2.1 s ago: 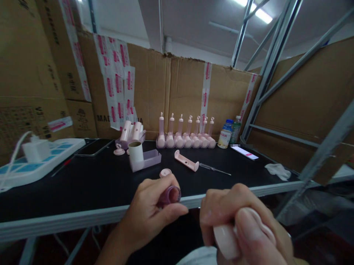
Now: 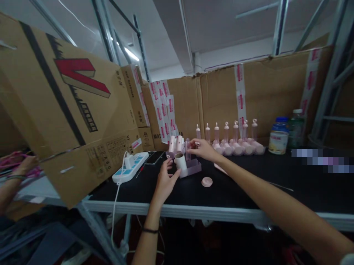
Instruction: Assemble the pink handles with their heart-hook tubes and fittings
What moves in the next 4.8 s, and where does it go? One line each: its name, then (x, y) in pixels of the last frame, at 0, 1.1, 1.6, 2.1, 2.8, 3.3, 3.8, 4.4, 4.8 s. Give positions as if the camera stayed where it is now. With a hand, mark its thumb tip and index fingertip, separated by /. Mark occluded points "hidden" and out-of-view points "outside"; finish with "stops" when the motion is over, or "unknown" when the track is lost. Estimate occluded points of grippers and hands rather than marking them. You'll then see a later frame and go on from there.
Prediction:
translucent pink handle tube: (188, 149) (193, 158) (193, 157) hidden hidden hidden hidden hidden hidden
pink heart-hook cap: hidden hidden hidden (199, 144) (205, 150) (210, 156) (211, 169) (209, 175) (208, 176)
white lint paper roll: (181, 163) (186, 162) (185, 163) (184, 164) (179, 176) (182, 170) (184, 166) (186, 164) (187, 163)
left hand: (179, 169)/(172, 159) (183, 171)/(179, 161) (183, 172)/(179, 161) (183, 174)/(179, 161) (184, 186)/(179, 170) (184, 183)/(179, 168) (184, 178)/(182, 167) (186, 175)/(183, 165) (186, 174)/(183, 165)
right hand: (187, 152)/(189, 148) (191, 163)/(192, 158) (190, 160)/(191, 157) (201, 140)/(198, 142) (200, 137)/(196, 140) (212, 157)/(208, 154) (213, 168)/(211, 169) (210, 172)/(207, 173) (210, 176)/(206, 176)

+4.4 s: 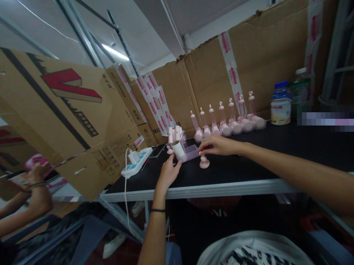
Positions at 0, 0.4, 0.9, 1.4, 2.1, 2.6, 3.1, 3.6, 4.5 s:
pink lint roller cover: (242, 147) (242, 147) (242, 147) (242, 147) (242, 147) (232, 147) (206, 128) (183, 130) (185, 143)
right hand: (201, 154)/(199, 156) (202, 157)/(199, 159) (209, 169)/(195, 155) (206, 167)/(193, 155) (203, 152)/(194, 142) (220, 149)/(225, 146) (201, 122)/(203, 124) (177, 123)/(177, 124) (179, 144)/(177, 139)

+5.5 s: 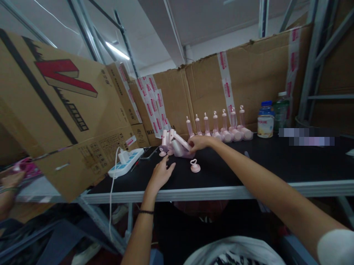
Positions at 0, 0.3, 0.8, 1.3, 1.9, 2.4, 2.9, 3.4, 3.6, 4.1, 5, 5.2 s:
translucent purple roller case: (186, 152) (187, 152) (184, 153) (182, 150) (182, 150) (181, 149) (180, 148) (178, 147) (178, 147) (179, 146) (174, 149) (174, 149)
white lint paper roll: (176, 148) (180, 145) hidden hidden hidden hidden (184, 137) (184, 137) (183, 138) (183, 139) hidden hidden
right hand: (189, 155)/(191, 149) (186, 156)/(192, 150) (184, 156)/(188, 150) (183, 151)/(187, 147) (184, 150)/(184, 145) (184, 148)/(184, 144) (186, 148)/(185, 148) (184, 150)/(182, 148) (184, 151)/(181, 149) (184, 136)/(185, 139) (198, 177)/(196, 179) (198, 172)/(193, 172)

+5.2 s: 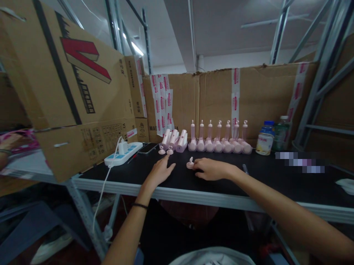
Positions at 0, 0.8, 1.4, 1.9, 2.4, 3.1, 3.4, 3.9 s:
pink heart-hook cap: (190, 162) (182, 158) (178, 153) (178, 151) stops
round pink end disc: (190, 166) (183, 161) (178, 157) hidden hidden (179, 152) stops
pink lint roller with heart-hook handle: (192, 144) (192, 144) (192, 144) (192, 144) (192, 144) (193, 143) (192, 146) (198, 159)
right hand: (197, 175)/(192, 174) (187, 170)/(184, 168) (177, 165)/(176, 163) (175, 161)/(176, 160) unknown

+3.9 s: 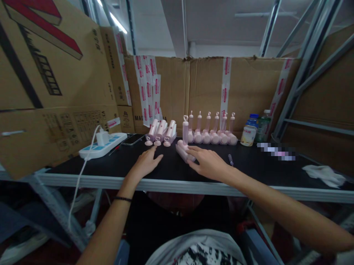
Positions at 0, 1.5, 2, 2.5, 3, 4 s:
pink lint roller with heart-hook handle: (185, 150) (174, 154) (175, 154) (176, 154) (175, 152) (175, 149)
left hand: (162, 155)/(159, 147) (169, 161)/(169, 152) (169, 162)/(168, 149) (169, 164)/(166, 149) (168, 162)/(165, 146) (164, 153)/(158, 139)
right hand: (189, 162)/(185, 152) (177, 152)/(174, 150) (179, 152)/(177, 148) (181, 146)/(178, 139) (184, 143)/(182, 122) (192, 128)/(192, 118)

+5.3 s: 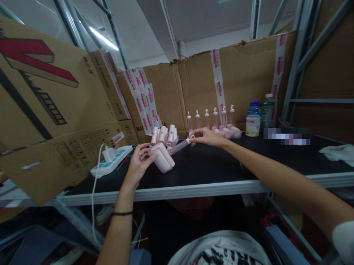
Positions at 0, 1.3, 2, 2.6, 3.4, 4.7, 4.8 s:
left hand: (158, 154)/(151, 145) (164, 160)/(157, 149) (164, 161)/(161, 153) (162, 159)/(159, 154) (160, 161)/(158, 154) (163, 165)/(160, 153) (163, 166)/(161, 153)
right hand: (190, 141)/(191, 141) (190, 155)/(187, 151) (188, 151)/(188, 152) (193, 156)/(191, 153) (196, 149)/(196, 148) stops

